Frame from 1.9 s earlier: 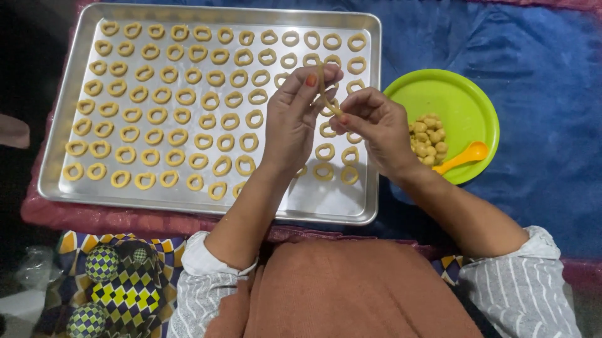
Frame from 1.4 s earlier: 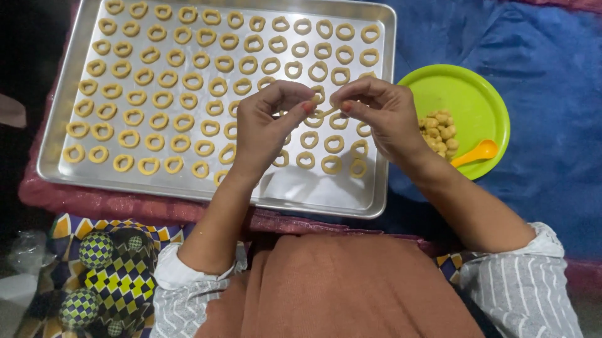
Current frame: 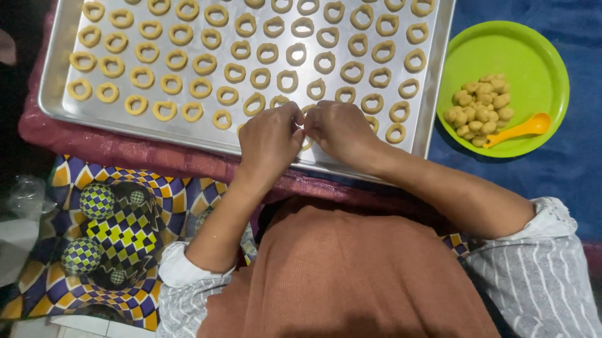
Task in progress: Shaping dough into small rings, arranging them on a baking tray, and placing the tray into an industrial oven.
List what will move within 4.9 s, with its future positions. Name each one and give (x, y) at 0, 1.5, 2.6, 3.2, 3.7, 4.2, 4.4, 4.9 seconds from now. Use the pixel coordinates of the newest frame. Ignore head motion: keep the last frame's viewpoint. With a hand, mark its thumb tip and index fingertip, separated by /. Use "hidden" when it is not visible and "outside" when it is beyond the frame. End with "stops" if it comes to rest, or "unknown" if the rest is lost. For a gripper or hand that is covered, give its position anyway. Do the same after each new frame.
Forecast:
left hand: (296, 133)/(295, 125) (428, 60)/(435, 41) (417, 63)/(426, 46) (303, 36)/outside (302, 43)/(379, 8) (309, 33)/(395, 14) (303, 45)/(391, 19) (300, 37)/(389, 11)
right hand: (311, 133)/(310, 132) (455, 116)/(457, 111) (455, 77)/(462, 63) (348, 153)/(345, 91) (341, 172)/(339, 92) (330, 181)/(329, 106) (344, 170)/(344, 86) (348, 151)/(359, 59)

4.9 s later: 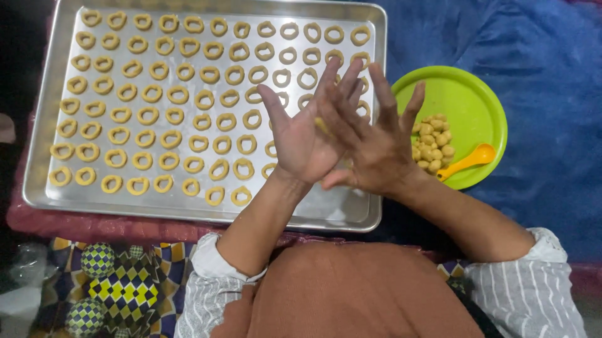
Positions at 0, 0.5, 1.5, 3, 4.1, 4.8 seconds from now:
left hand: (258, 89)/(338, 59) (253, 86)/(332, 55) (264, 85)/(351, 58) (273, 83)/(359, 63) (271, 85)/(351, 63) (271, 82)/(354, 59)
right hand: (314, 186)/(314, 103) (316, 222)/(295, 153) (323, 157)/(335, 71) (331, 195)/(312, 113) (318, 200)/(301, 120) (317, 192)/(310, 111)

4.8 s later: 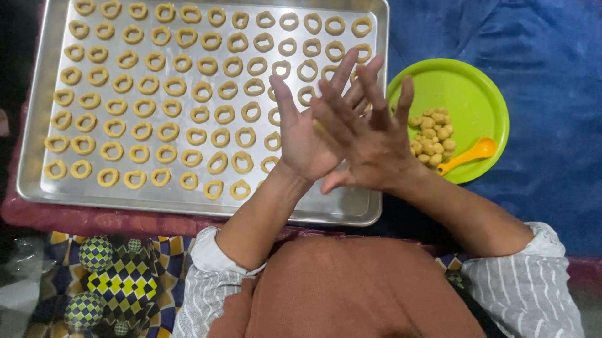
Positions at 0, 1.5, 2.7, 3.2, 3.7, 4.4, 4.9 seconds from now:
yellow dough piece (ball, strand or ring): (317, 125) hidden hidden (332, 140) (360, 97) (348, 95) (358, 108)
left hand: (270, 77)/(355, 53) (272, 79)/(351, 59) (275, 80)/(353, 60) (294, 88)/(371, 70) (358, 108)/(367, 95) (323, 86)/(321, 76) (349, 101)/(349, 89)
right hand: (317, 189)/(310, 107) (322, 214)/(299, 146) (323, 218)/(296, 150) (326, 150)/(326, 120) (380, 98)/(360, 83) (373, 98)/(374, 87) (369, 97)/(373, 76)

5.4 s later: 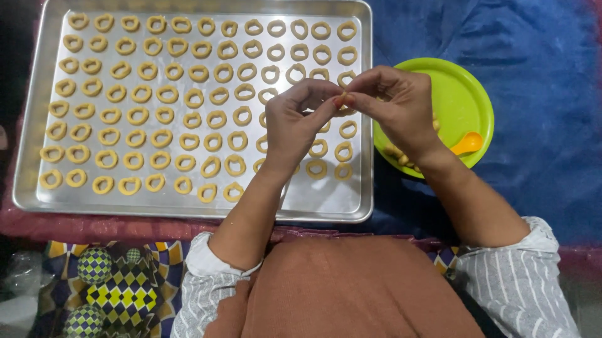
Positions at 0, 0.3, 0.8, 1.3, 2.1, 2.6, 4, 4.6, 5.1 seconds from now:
yellow dough piece (ball, strand or ring): (344, 100) (321, 122) (300, 170) (303, 175) hidden hidden hidden hidden hidden
yellow dough piece (ball or strand): hidden hidden hidden hidden (391, 95) hidden (311, 129) (322, 125) hidden
left hand: (341, 100)/(339, 90) (312, 131)/(314, 109) (291, 172)/(290, 162) (289, 165)/(293, 160) (297, 79)/(351, 50) (260, 89)/(328, 59) (254, 92)/(332, 58) (259, 86)/(342, 55) (261, 85)/(341, 55)
right hand: (337, 101)/(342, 90) (327, 114)/(325, 107) (305, 164)/(308, 162) (306, 165)/(310, 163) (386, 96)/(393, 87) (312, 212)/(300, 139) (313, 193)/(305, 118) (314, 180)/(316, 99) (316, 194)/(314, 111)

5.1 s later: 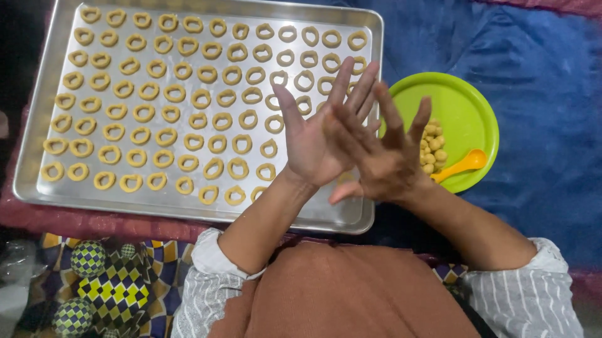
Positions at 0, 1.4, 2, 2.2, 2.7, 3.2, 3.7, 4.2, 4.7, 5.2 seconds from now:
yellow dough piece (ball or strand): hidden hidden hidden hidden hidden (341, 138) (326, 137) (326, 134) (333, 136) (340, 137)
left hand: (273, 89)/(351, 63) (270, 85)/(352, 60) (271, 79)/(346, 56) (268, 79)/(344, 55) (270, 82)/(343, 61) (275, 87)/(364, 65) (277, 86)/(360, 64) (279, 83)/(364, 66) (279, 78)/(356, 63) (279, 84)/(370, 70)
right hand: (323, 198)/(324, 116) (323, 217)/(306, 147) (319, 205)/(305, 131) (318, 228)/(298, 160) (324, 239)/(296, 168) (342, 180)/(337, 90) (325, 195)/(322, 115) (340, 203)/(317, 122) (320, 211)/(298, 152) (357, 186)/(337, 93)

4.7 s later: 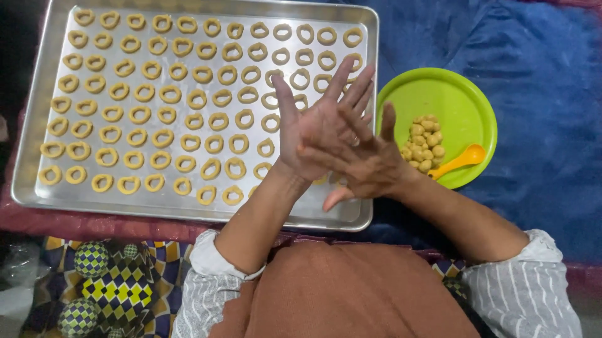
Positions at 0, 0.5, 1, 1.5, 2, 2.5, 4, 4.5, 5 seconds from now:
yellow dough piece (ball or strand): (329, 133) (337, 135) hidden hidden hidden (342, 141) (372, 97) (333, 93) (335, 107)
left hand: (274, 76)/(352, 59) (275, 81)/(366, 66) (271, 82)/(352, 62) (275, 85)/(360, 64) (274, 83)/(358, 64) (283, 84)/(378, 82) (368, 110)/(369, 105) (317, 78)/(320, 66) (319, 104)/(315, 92)
right hand: (318, 209)/(295, 150) (354, 183)/(333, 90) (317, 222)/(297, 157) (326, 197)/(313, 117) (324, 196)/(303, 125) (361, 174)/(342, 79) (388, 86)/(363, 78) (350, 122)/(353, 101) (359, 100)/(353, 88)

